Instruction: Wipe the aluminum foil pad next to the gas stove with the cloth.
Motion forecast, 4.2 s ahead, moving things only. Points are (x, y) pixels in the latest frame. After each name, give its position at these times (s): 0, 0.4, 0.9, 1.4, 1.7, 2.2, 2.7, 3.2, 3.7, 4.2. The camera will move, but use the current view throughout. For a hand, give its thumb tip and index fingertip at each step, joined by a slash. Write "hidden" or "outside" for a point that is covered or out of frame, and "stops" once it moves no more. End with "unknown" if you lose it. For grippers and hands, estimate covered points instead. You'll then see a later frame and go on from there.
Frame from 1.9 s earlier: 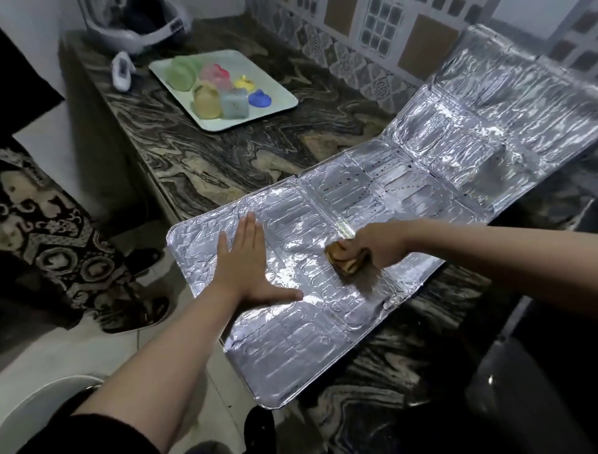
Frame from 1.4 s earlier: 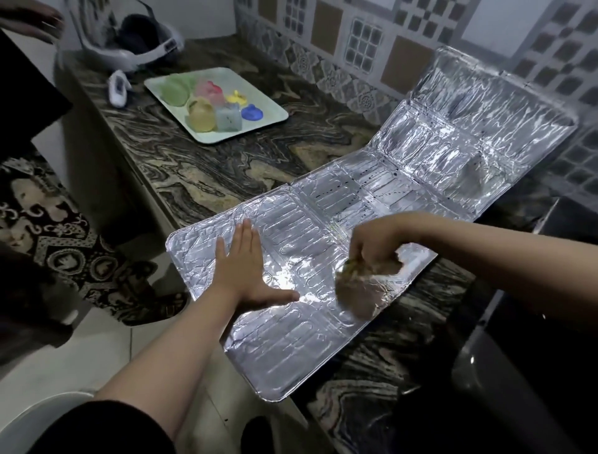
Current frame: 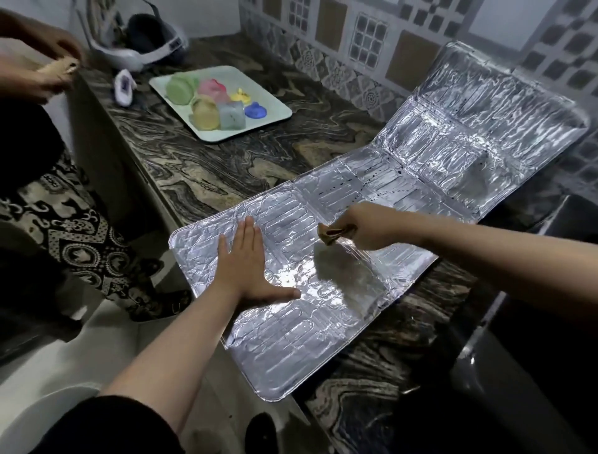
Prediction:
brown folded cloth: (332, 233) (320, 244) (369, 292) (310, 192) (298, 201) (317, 190) (342, 179) (338, 213) (376, 259) (309, 195)
left hand: (303, 293)/(257, 222) (302, 292)/(257, 222) (300, 294)/(257, 223) (323, 241)/(283, 208) stops
right hand: (354, 236)/(335, 248) (341, 254)/(314, 237) (395, 283)/(376, 297) (323, 198)/(312, 196) (311, 210)/(289, 190) (329, 194)/(306, 187) (348, 192)/(343, 177) (354, 224)/(341, 216) (405, 249)/(381, 262) (327, 206)/(306, 189)

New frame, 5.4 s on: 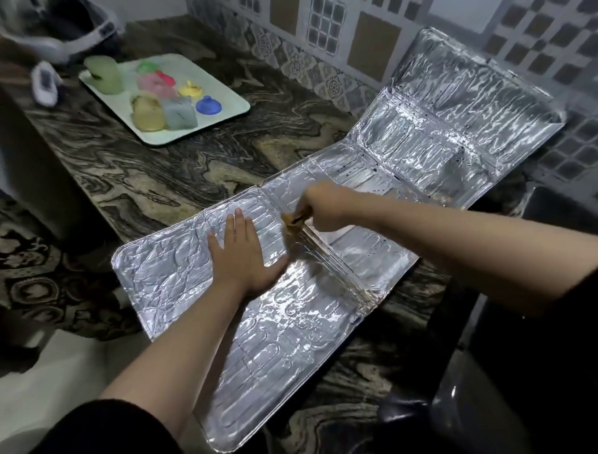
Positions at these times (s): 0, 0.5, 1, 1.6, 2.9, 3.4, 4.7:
brown folded cloth: (295, 220) (326, 271) (372, 302) (275, 197) (304, 187) (343, 245) (411, 247)
aluminum foil pad: (346, 198) (346, 198) (346, 198) (329, 229) (323, 220) stops
left hand: (292, 253)/(247, 216) (290, 253)/(247, 214) (286, 262)/(244, 219) (275, 260)/(244, 214) (271, 256)/(243, 211) (277, 256)/(256, 211) (277, 256)/(256, 211)
right hand: (313, 215)/(298, 216) (347, 283)/(317, 265) (392, 290)/(387, 309) (289, 204)/(272, 190) (319, 193)/(296, 178) (368, 258)/(328, 235) (417, 238)/(406, 251)

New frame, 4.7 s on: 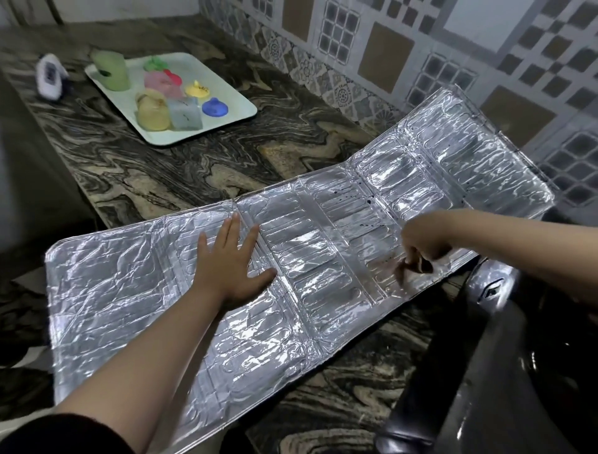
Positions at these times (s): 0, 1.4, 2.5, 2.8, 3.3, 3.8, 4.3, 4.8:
brown folded cloth: (414, 265) (392, 298) (374, 263) (342, 219) (317, 183) (339, 222) (367, 263) (345, 177)
aluminum foil pad: (336, 240) (336, 240) (336, 240) (313, 248) stops
left hand: (276, 267)/(258, 219) (276, 267)/(258, 220) (256, 277)/(234, 226) (256, 272)/(227, 223) (308, 255)/(285, 208) stops
right hand: (421, 256)/(409, 268) (425, 299)/(406, 309) (397, 265)/(376, 271) (369, 207)/(343, 219) (338, 182)/(312, 166) (360, 239)/(335, 202) (384, 284)/(383, 276) (362, 179)/(346, 187)

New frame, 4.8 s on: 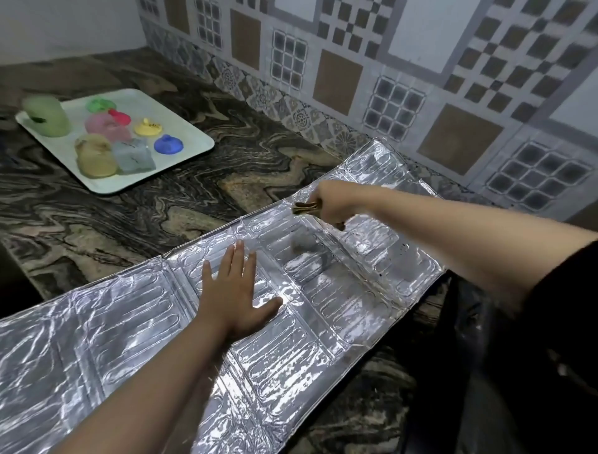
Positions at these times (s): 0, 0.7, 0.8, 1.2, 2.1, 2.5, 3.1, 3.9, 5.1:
brown folded cloth: (310, 210) (302, 266) (313, 281) (361, 332) (339, 286) (337, 258) (298, 281) (306, 244) (278, 194)
aluminum foil pad: (283, 288) (283, 288) (283, 288) (283, 288) (283, 288) (283, 288) (283, 288) (283, 288) (243, 317)
left hand: (281, 296)/(253, 247) (281, 296)/(253, 247) (281, 296)/(253, 248) (281, 298)/(252, 248) (281, 298)/(252, 247) (281, 297)/(252, 247) (282, 298)/(252, 247) (283, 296)/(252, 245) (295, 278)/(256, 231)
right hand: (327, 211)/(312, 219) (324, 266)/(299, 266) (335, 274)/(311, 276) (386, 329)/(366, 334) (332, 325)/(334, 313) (328, 250)/(335, 255) (298, 304)/(288, 300) (308, 255)/(307, 256) (288, 204)/(277, 188)

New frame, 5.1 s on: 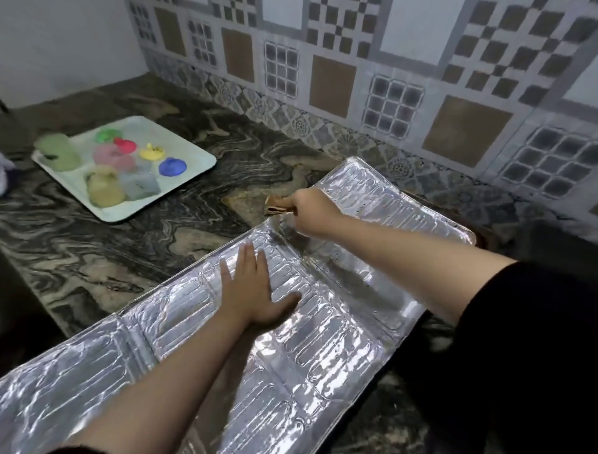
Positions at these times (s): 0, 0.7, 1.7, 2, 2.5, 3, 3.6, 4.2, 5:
brown folded cloth: (278, 207) (337, 281) (297, 224) (328, 192) (328, 217) (333, 249) (354, 192) (369, 250) (395, 223)
aluminum foil pad: (252, 335) (243, 314) stops
left hand: (302, 291)/(261, 245) (300, 293)/(261, 247) (305, 294)/(275, 232) (308, 293)/(273, 232) (312, 294)/(274, 233) (313, 293)/(274, 232) stops
right hand: (289, 216)/(277, 200) (363, 282)/(335, 286) (314, 238)/(285, 220) (341, 205)/(322, 187) (345, 228)/(326, 213) (357, 255)/(320, 241) (367, 205)/(353, 186) (393, 263)/(374, 255) (400, 243)/(400, 221)

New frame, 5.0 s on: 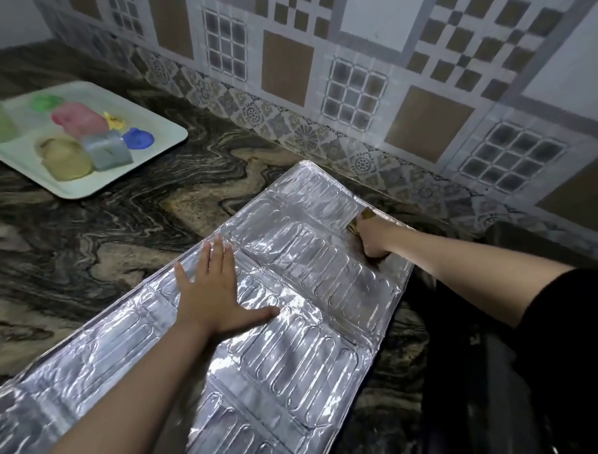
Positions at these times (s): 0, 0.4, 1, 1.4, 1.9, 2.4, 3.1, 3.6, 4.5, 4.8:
brown folded cloth: (361, 223) (329, 280) (335, 255) (266, 245) (390, 323) (385, 231) (290, 196) (292, 216) (323, 271) (376, 261)
left hand: (281, 308)/(227, 240) (281, 308)/(228, 240) (281, 309)/(230, 241) (280, 310)/(229, 240) (282, 309)/(230, 240) (281, 308)/(229, 240) (280, 308)/(229, 239) (281, 309)/(229, 238) (284, 307)/(236, 245) (328, 217)/(328, 247)
right hand: (367, 245)/(365, 220) (339, 319)/(335, 297) (350, 246)/(335, 259) (288, 260)/(251, 242) (408, 306)/(386, 320) (384, 260)/(384, 245) (298, 200)/(296, 202) (304, 234)/(283, 203) (341, 263)/(327, 263) (406, 273)/(370, 264)

